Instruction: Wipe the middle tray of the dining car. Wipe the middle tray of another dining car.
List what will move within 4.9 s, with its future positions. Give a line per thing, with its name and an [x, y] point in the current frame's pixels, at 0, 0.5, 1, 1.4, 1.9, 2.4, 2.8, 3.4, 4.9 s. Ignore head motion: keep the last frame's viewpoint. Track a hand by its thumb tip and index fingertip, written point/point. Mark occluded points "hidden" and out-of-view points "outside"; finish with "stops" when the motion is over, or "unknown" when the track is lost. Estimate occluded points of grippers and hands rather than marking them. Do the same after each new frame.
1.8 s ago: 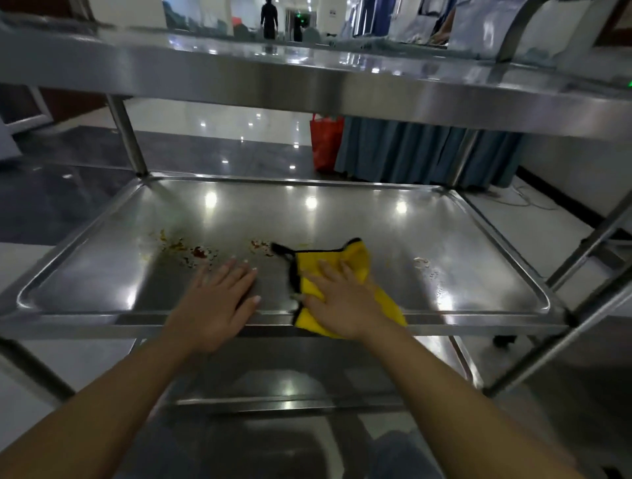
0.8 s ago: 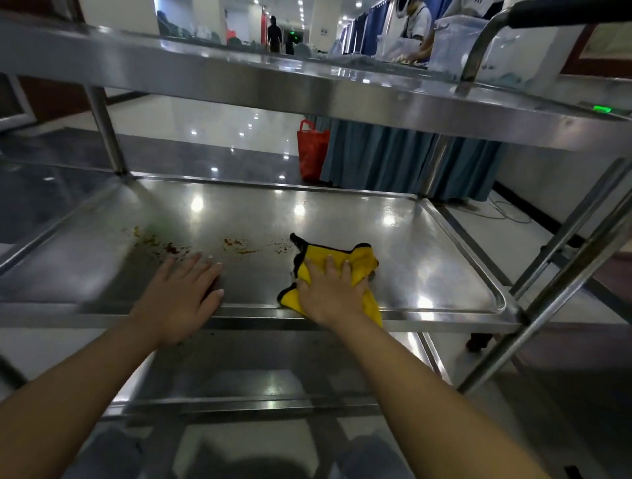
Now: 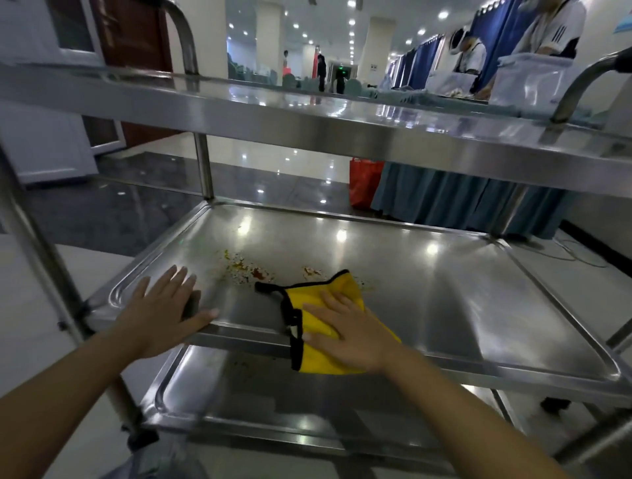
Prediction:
yellow cloth with black trim: [331, 322] [250, 306] [215, 303] [231, 292] [276, 306] [416, 316] [436, 318] [436, 329] hidden
left hand: [211, 311]/[191, 271] [177, 302]/[166, 286] [163, 302]/[145, 266] [158, 303]/[156, 275] [234, 300]/[231, 290] [263, 301]/[252, 298] [316, 308]/[304, 290] [319, 324]/[303, 303] unknown
right hand: [305, 335]/[303, 302] [218, 311]/[218, 290] [196, 303]/[194, 283] [215, 292]/[218, 273] [264, 307]/[259, 286] [399, 309]/[397, 292] [423, 320]/[420, 296] [424, 340]/[420, 326] unknown

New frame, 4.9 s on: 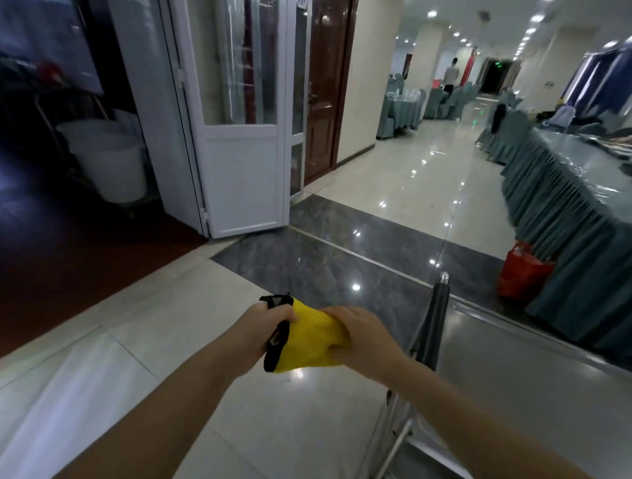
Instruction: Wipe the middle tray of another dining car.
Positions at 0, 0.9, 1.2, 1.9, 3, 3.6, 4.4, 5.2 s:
yellow cloth with black trim: [304, 336] [339, 217] [362, 204] [443, 194] [576, 278] [576, 325] [509, 381] [488, 399]
left hand: [295, 316]/[296, 314] [339, 210]/[338, 208] [359, 201]/[360, 198] [437, 193]/[443, 197] [588, 276]/[597, 286] outside [561, 409]/[569, 431] [556, 437]/[570, 464]
right hand: [328, 351]/[320, 309] [349, 220]/[354, 214] [369, 205]/[377, 200] [449, 191]/[459, 187] [574, 276]/[578, 284] [572, 321]/[566, 322] [508, 375]/[499, 377] [497, 400]/[490, 407]

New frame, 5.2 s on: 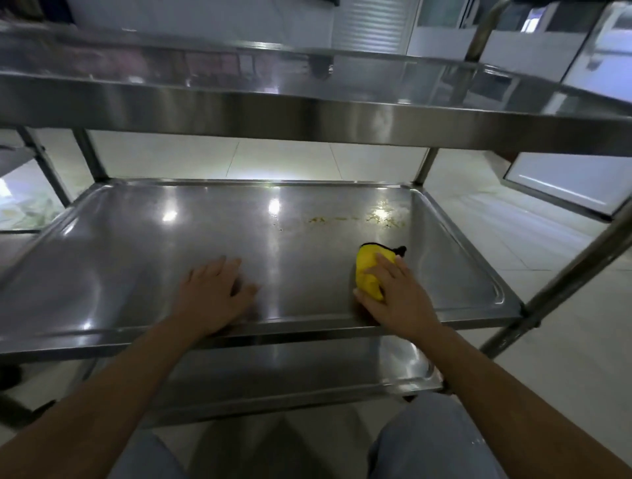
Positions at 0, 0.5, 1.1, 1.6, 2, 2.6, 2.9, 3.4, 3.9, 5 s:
yellow cloth with black trim: [375, 270] [306, 265] [343, 261] [365, 231] [405, 216] [317, 249] [356, 230] [241, 242] [183, 238] [279, 222]
left hand: [255, 284]/[238, 265] [236, 290]/[225, 274] [280, 279]/[248, 260] [288, 286]/[260, 258] [286, 285]/[261, 256] [282, 283]/[264, 259] [224, 292]/[212, 282] [201, 286]/[198, 296] [92, 300]/[97, 287] [94, 305]/[110, 281]
right hand: [355, 293]/[363, 273] [298, 275]/[290, 265] [339, 279]/[330, 256] [351, 241]/[350, 221] [397, 221]/[396, 209] [316, 263]/[303, 240] [345, 233]/[347, 220] [238, 253]/[231, 232] [168, 249]/[171, 229] [262, 226]/[275, 215]

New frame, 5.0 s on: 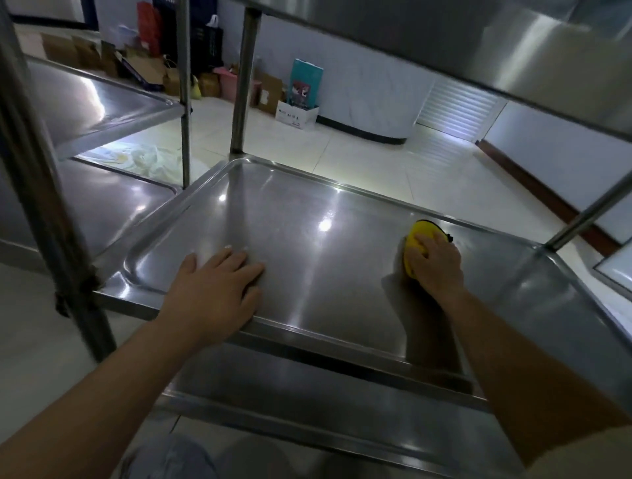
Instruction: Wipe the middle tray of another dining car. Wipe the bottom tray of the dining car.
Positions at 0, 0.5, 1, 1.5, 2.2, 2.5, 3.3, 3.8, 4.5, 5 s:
yellow cloth with black trim: [423, 247] [439, 273] [444, 274] [564, 322] [487, 339] [476, 309] [422, 433] [404, 422] [373, 414] [375, 402]
left hand: [257, 278]/[263, 257] [375, 303]/[355, 290] [380, 303]/[359, 290] [379, 307]/[357, 295] [402, 361]/[366, 300] [398, 319]/[363, 292] [389, 447]/[405, 415] [400, 439]/[403, 437] [357, 362]/[351, 371] [341, 368]/[329, 338]
right hand: [408, 245]/[413, 238] [436, 284]/[432, 262] [436, 283]/[432, 264] [553, 325]/[550, 307] [487, 379]/[480, 330] [472, 337]/[474, 303] [427, 427]/[426, 410] [401, 432]/[404, 398] [400, 381]/[410, 395] [402, 385]/[409, 375]

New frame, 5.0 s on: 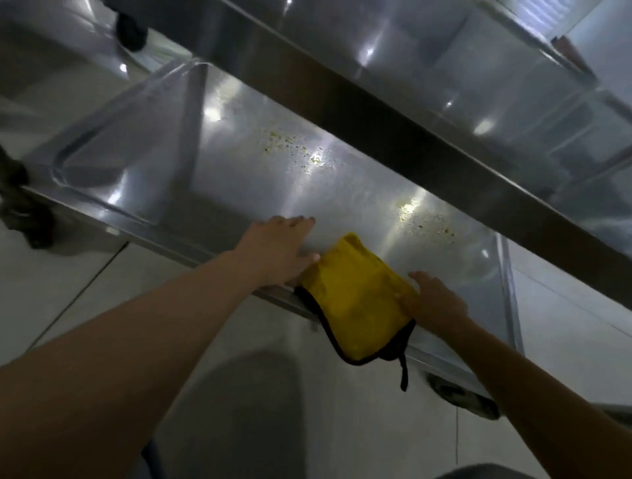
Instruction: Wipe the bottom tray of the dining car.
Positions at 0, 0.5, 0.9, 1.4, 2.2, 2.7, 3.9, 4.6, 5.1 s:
yellow cloth with black trim: [357, 300] [380, 300] [418, 294] [426, 265] [448, 304] [434, 289] [351, 268] [267, 213] [260, 203]
left hand: [320, 249]/[313, 210] [291, 263]/[276, 216] [314, 260]/[277, 217] [308, 265]/[289, 222] [348, 285]/[335, 248] [346, 287]/[335, 250] [210, 237]/[166, 186] [198, 236]/[158, 188] [203, 243]/[162, 192]
right hand: [397, 288]/[409, 280] [362, 310]/[376, 268] [391, 284]/[408, 255] [401, 250]/[415, 228] [425, 295]/[441, 269] [409, 272]/[425, 254] [329, 270]/[337, 238] [245, 224]/[245, 191] [233, 207]/[236, 176]

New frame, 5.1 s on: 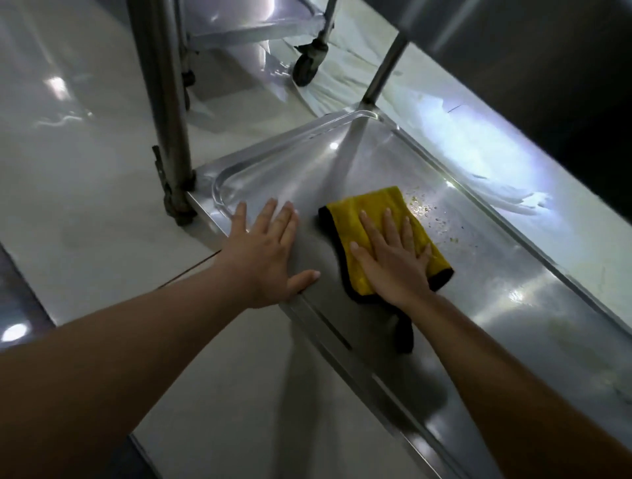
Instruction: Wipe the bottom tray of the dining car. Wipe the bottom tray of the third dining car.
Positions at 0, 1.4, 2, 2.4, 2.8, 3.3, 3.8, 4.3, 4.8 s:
yellow cloth with black trim: [381, 245] [404, 259] [463, 366] [422, 380] hidden hidden hidden hidden hidden
left hand: [318, 268]/[295, 205] [341, 270]/[340, 230] [343, 270]/[339, 229] [309, 372]/[306, 317] unknown
right hand: [353, 240]/[365, 210] [365, 255]/[384, 223] [430, 363]/[440, 331] [432, 378]/[425, 360] unknown

